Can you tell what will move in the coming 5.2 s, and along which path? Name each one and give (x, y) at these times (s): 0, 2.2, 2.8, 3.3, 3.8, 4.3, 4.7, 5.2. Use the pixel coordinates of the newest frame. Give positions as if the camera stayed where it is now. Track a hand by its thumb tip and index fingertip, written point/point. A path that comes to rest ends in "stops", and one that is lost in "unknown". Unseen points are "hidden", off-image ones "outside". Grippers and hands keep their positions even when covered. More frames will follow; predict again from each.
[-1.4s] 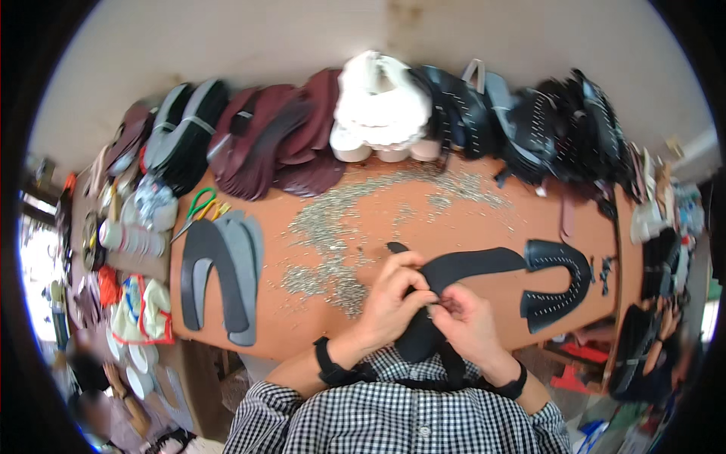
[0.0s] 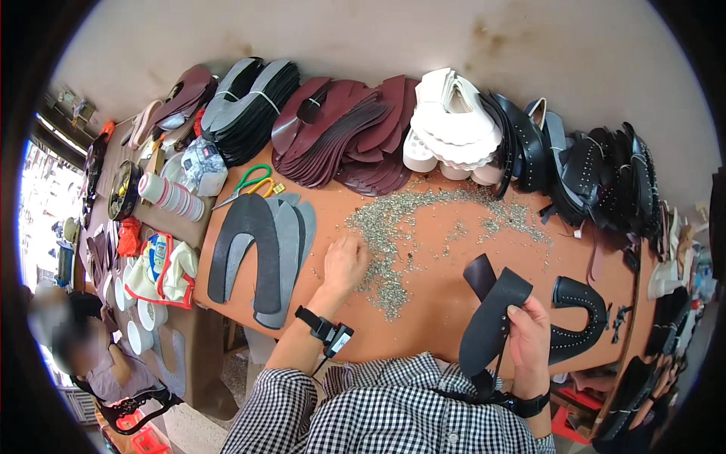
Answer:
black leather shoe upper: (490, 323) (494, 328) (516, 330) (526, 310) (543, 306) (543, 309) (537, 311) (529, 314)
left hand: (364, 249)/(363, 249) (498, 316)/(491, 310) (441, 286)/(443, 273) (431, 304)/(416, 267) (390, 284)/(393, 275) (365, 258)/(366, 254) (386, 266)/(386, 263) (380, 267)/(383, 265)
right hand: (512, 308)/(509, 290) (493, 329)/(494, 322) (528, 321)/(526, 316) (542, 298)/(541, 290) (561, 296)/(562, 287) (559, 303)/(560, 292) (553, 303)/(555, 294) (547, 305)/(548, 296)

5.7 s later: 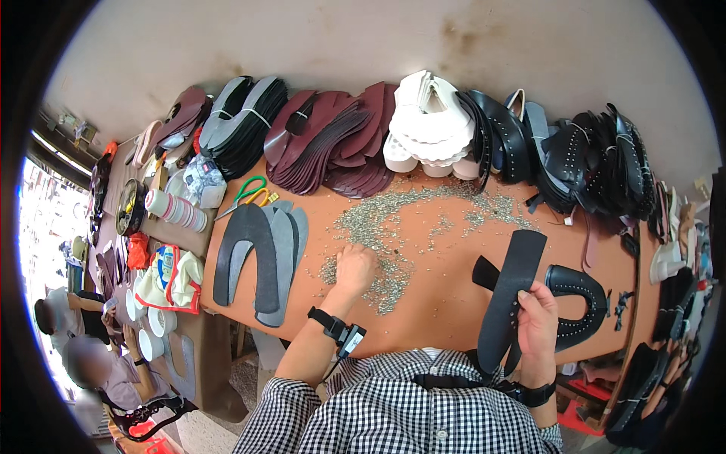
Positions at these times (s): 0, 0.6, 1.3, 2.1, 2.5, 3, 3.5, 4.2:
black leather shoe upper: (506, 302) (491, 296) (506, 298) (478, 289) (482, 291) (478, 291) (475, 291) (465, 274)
left hand: (374, 264)/(372, 262) (381, 255)/(379, 255) (368, 265)/(368, 265) (462, 292)/(463, 283) (477, 296)/(483, 285) (474, 296)/(470, 290) (475, 298)/(468, 291) (470, 289)/(460, 253)
right hand: (522, 293)/(521, 283) (505, 289)/(503, 276) (523, 290)/(523, 278) (484, 289)/(481, 278) (481, 299)/(478, 289) (475, 300)/(476, 297) (471, 305)/(472, 298) (465, 300)/(469, 294)

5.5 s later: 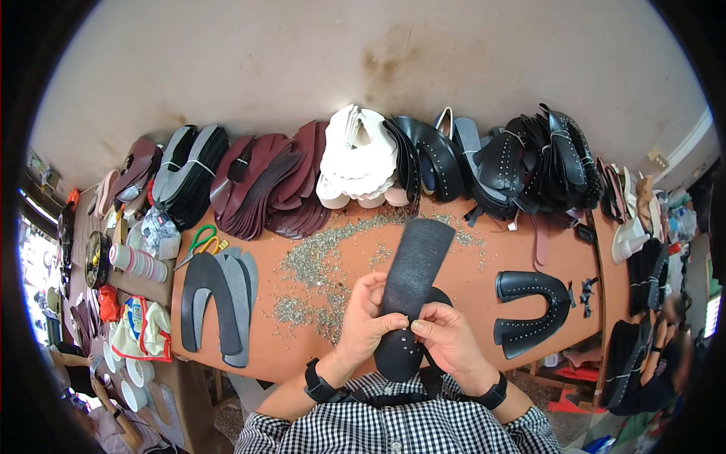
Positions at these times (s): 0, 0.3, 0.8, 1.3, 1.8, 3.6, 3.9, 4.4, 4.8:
black leather shoe upper: (405, 304) (404, 299) (402, 298) (402, 302) (401, 303) (439, 316) (439, 313) (411, 313) (405, 313)
left hand: (407, 318)/(390, 280) (411, 324)/(400, 307) (407, 317)/(399, 314) (401, 317)/(395, 315) (400, 318)/(398, 319) (315, 302)/(314, 295) (305, 298)/(304, 294) (308, 292)/(305, 292) (397, 320)/(395, 319)
right hand: (415, 324)/(413, 319) (415, 322)/(409, 311) (411, 321)/(404, 312) (411, 321)/(405, 312) (408, 323)/(400, 315) (450, 317)/(446, 314) (449, 324)/(447, 320) (418, 318)/(416, 304) (409, 324)/(406, 312)

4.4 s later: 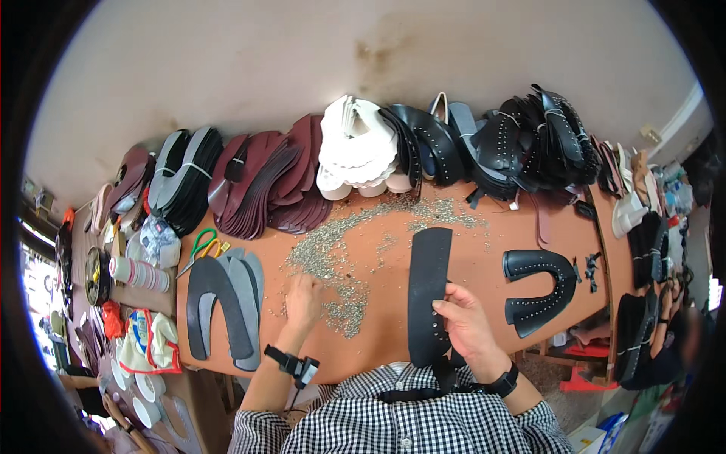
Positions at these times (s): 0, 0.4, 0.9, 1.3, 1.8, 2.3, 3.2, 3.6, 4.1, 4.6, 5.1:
black leather shoe upper: (427, 297) (422, 296) (422, 297) (429, 296) (440, 302) (434, 298) (413, 298) (417, 305) (408, 296) (442, 293) (438, 293)
left hand: (318, 286)/(315, 286) (415, 305)/(413, 304) (420, 304)/(414, 301) (431, 296)/(420, 281) (308, 283)/(309, 279) (313, 281)/(311, 279) (413, 303)/(407, 299) (414, 308)/(407, 304) (411, 296)/(397, 274) (295, 292)/(295, 288) (313, 295)/(311, 292)
right hand: (434, 302)/(431, 287) (427, 308)/(423, 296) (421, 314)/(422, 308) (430, 316)/(432, 306) (452, 304)/(448, 297) (447, 300)/(445, 289) (417, 311)/(418, 304) (417, 317)/(418, 310) (414, 307)/(414, 299) (450, 291)/(446, 288) (450, 293)/(447, 290)

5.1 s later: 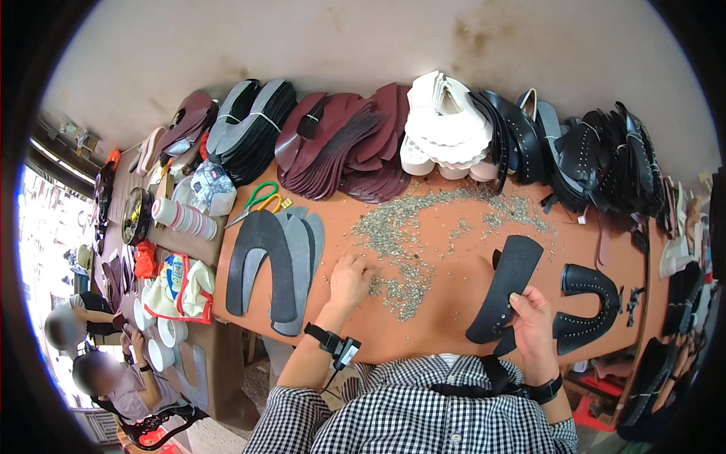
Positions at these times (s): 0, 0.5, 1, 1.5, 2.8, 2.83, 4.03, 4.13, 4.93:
left hand: (369, 270)/(368, 266) (380, 273)/(381, 269) (385, 256)/(382, 254) (385, 260)/(384, 259) (489, 300)/(489, 289) (489, 299)/(489, 285) (380, 269)/(380, 266) (375, 267)/(374, 265) (374, 252)/(374, 250)
right hand: (514, 294)/(512, 291) (513, 295)/(510, 291) (509, 294)/(509, 293) (509, 299)/(506, 297) (494, 309)/(499, 305) (495, 310)/(498, 306) (511, 290)/(510, 288) (512, 291)/(511, 288) (506, 295)/(504, 293)

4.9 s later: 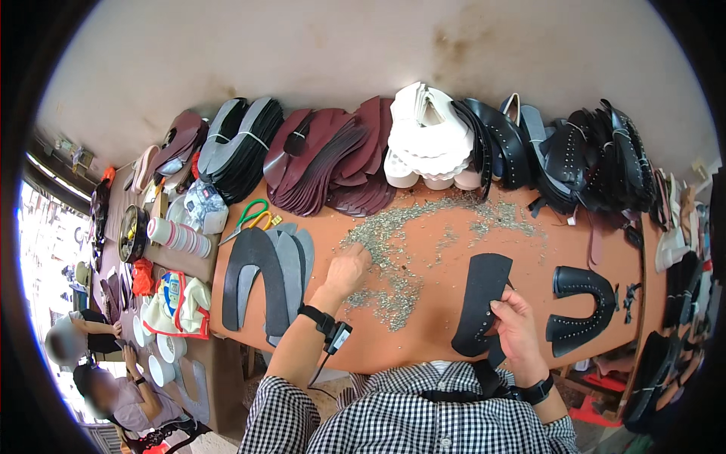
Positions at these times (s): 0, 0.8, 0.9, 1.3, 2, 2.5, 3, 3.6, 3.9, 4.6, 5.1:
black leather shoe upper: (480, 304) (467, 308) (469, 311) (473, 311) (468, 312) (479, 308) (479, 308) (477, 309) (475, 309) (468, 309) (468, 306)
left hand: (363, 264)/(364, 262) (450, 304)/(450, 302) (462, 305)/(462, 302) (466, 306)/(464, 303) (443, 290)/(441, 278) (359, 265)/(357, 263) (345, 275)/(345, 270) (355, 267)/(354, 264) (359, 272)/(356, 270) (458, 308)/(456, 304) (464, 308)/(462, 303)
right hand: (494, 301)/(491, 299) (475, 307)/(475, 302) (471, 310)/(471, 305) (471, 317)/(471, 313) (479, 306)/(483, 311) (493, 298)/(490, 296) (493, 299)/(490, 299) (493, 299)/(490, 295) (491, 300)/(489, 297) (473, 307)/(474, 305) (466, 316)/(467, 309)

